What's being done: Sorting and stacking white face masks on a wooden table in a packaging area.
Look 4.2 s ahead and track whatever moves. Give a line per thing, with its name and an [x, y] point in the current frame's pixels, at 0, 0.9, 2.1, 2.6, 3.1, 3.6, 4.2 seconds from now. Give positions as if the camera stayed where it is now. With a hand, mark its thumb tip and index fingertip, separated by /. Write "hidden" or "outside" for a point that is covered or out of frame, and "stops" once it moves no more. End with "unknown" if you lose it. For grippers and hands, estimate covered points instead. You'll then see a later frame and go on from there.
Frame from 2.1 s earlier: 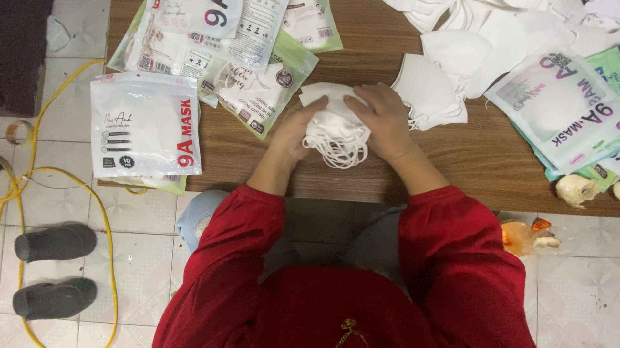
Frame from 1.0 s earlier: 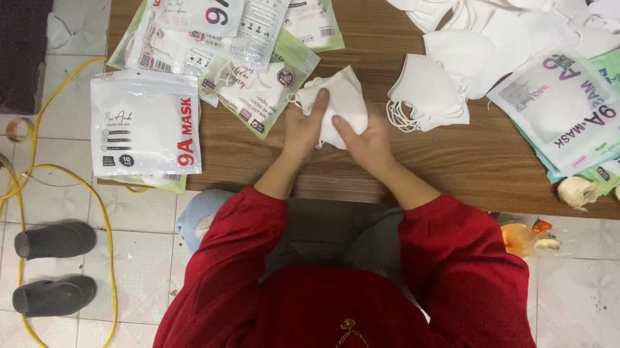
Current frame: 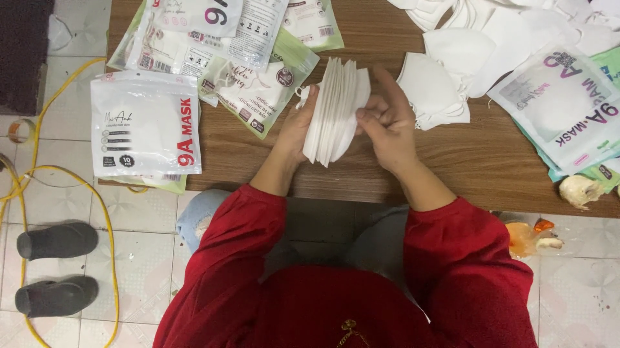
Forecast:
right hand: [361, 109]/[379, 70] [362, 105]/[372, 67] [363, 110]/[361, 95] [365, 112]/[367, 92] [357, 113]/[360, 92] [362, 108]/[375, 73] [352, 115]/[356, 91]

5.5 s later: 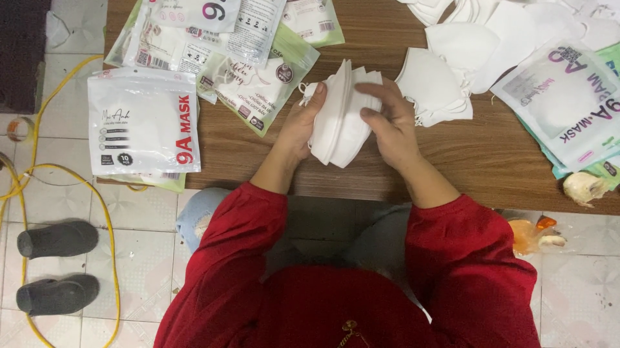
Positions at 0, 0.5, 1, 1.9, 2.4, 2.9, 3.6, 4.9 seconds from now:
thick stack of white masks: [342, 113] [343, 114] [343, 114] [344, 116] [344, 114] [344, 113] [359, 108] [353, 147]
left hand: [323, 83]/[332, 100] [325, 84]/[331, 99] [326, 83]/[332, 99] [327, 85]/[333, 100] [326, 84]/[332, 99] [327, 88]/[333, 98] [365, 120]/[353, 113] [347, 145]/[341, 141]
right hand: [360, 112]/[357, 87] [350, 119]/[357, 96] [347, 117]/[357, 95] [359, 109]/[358, 93] [358, 108]/[357, 89] [358, 117]/[373, 65] [375, 113]/[391, 90] [360, 153]/[375, 144]

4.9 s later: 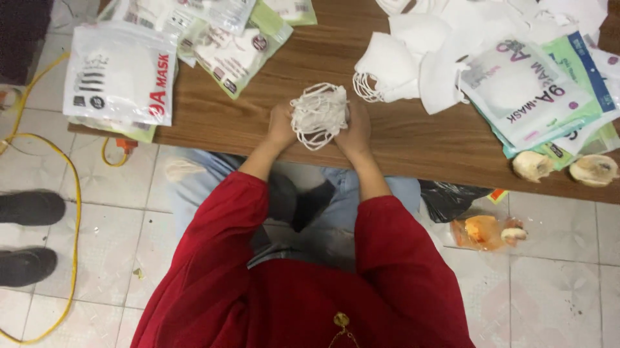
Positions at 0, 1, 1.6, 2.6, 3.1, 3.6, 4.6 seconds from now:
thick stack of white masks: [320, 114] [308, 99] [306, 103] [204, 63] [295, 124] [369, 127] [312, 122]
clear purple-lettered 9A mask pouch: [521, 92] [521, 92] [511, 86] [309, 82] [271, 96] [271, 94] [262, 116]
left hand: [315, 114]/[310, 112] [309, 121]/[305, 113] [299, 121]/[301, 109] [223, 89]/[211, 71] [287, 138]/[292, 127] [308, 110]/[300, 97] [288, 120]/[286, 118]
right hand: [325, 117]/[338, 110] [385, 97]/[392, 86] [532, 104]/[570, 103] [343, 85]/[350, 77] [324, 150]/[332, 111] [372, 130]/[380, 119] [310, 125]/[316, 119]

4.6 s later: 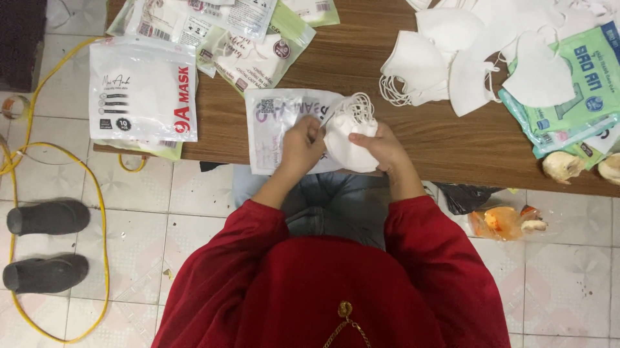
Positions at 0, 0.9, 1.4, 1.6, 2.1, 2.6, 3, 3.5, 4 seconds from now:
thick stack of white masks: [351, 135] [326, 144] [322, 147] [324, 146] [302, 177] [161, 91] [119, 65] [152, 74] [152, 74]
clear purple-lettered 9A mask pouch: [295, 130] [297, 126] [311, 130] [325, 148] [319, 170] [163, 75] [118, 49] [150, 64] [150, 64]
thin stack of white masks: [414, 65] [414, 65] [414, 65] [414, 65] [414, 65] [414, 65] [411, 57] [388, 77] [372, 108]
left hand: [323, 132]/[320, 130] [339, 155]/[338, 151] [349, 177]/[347, 172] [371, 201]/[373, 189] [289, 180]/[287, 163] [162, 101]/[141, 104] [122, 82]/[82, 84] [298, 111]/[285, 92] [323, 117]/[326, 106]
right hand: [347, 137]/[352, 128] [339, 155]/[334, 143] [342, 158]/[348, 150] [338, 158]/[341, 150] [340, 139]/[334, 131] [388, 126]/[387, 119] [418, 71]/[432, 53] [391, 85]/[406, 64] [388, 105]/[394, 88]

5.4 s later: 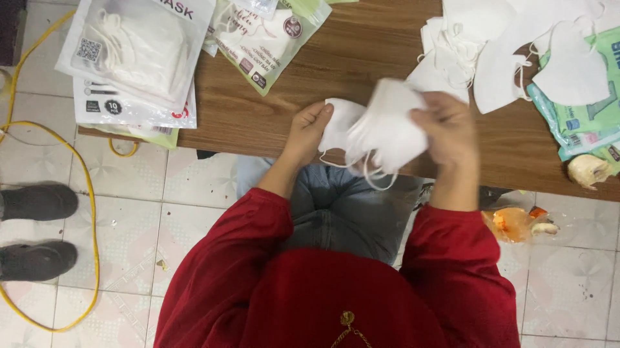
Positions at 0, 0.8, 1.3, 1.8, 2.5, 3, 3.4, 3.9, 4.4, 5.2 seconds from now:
thin stack of white masks: [373, 128] [350, 134] [357, 127] [349, 131] [349, 125] [348, 128] [351, 126] [345, 129] [347, 130] [355, 130]
white folded mask: [436, 77] [436, 77] [436, 77] [436, 77] [448, 91] [434, 97] [460, 122] [356, 136] [345, 136] hidden
white folded mask: [496, 81] [496, 81] [496, 81] [496, 81] [496, 81] [496, 81] [496, 81] [496, 81] [496, 81] [501, 65]
left hand: [327, 107]/[336, 105] [326, 107]/[336, 105] [318, 102]/[331, 100] [321, 105]/[334, 105] [317, 101]/[325, 98] [317, 103]/[325, 100] [326, 107]/[332, 102] [327, 107]/[334, 102] [324, 106]/[332, 102] [330, 108]/[337, 104]
right hand: [410, 111]/[419, 94] [363, 124]/[375, 106] [403, 125]/[408, 121] [379, 127]/[383, 125] [404, 113]/[411, 122] [437, 111]/[454, 101] [461, 112]/[494, 88] [362, 116]/[377, 84] [368, 114]/[375, 107] [457, 93]/[480, 79]

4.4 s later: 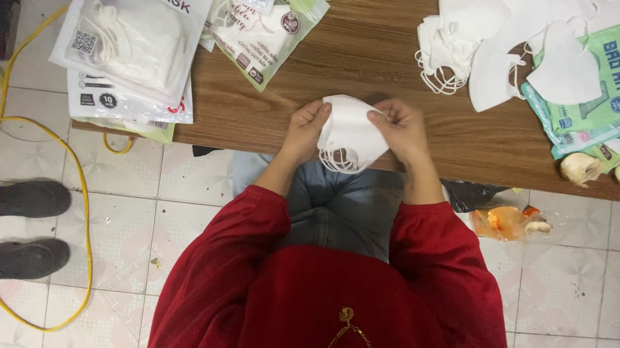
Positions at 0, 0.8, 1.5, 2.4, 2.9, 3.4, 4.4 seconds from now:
white folded mask: [493, 78] [499, 67] [406, 114] [362, 123] hidden hidden hidden
small bunch of white masks: [472, 17] [472, 17] [472, 17] [472, 17] outside [489, 29] [354, 127]
right hand: [370, 114]/[376, 107] [456, 95]/[479, 81] [426, 113]/[432, 98] [390, 100]/[391, 91] [460, 22]/outside [495, 37]/[520, 19] [367, 119]/[373, 109]

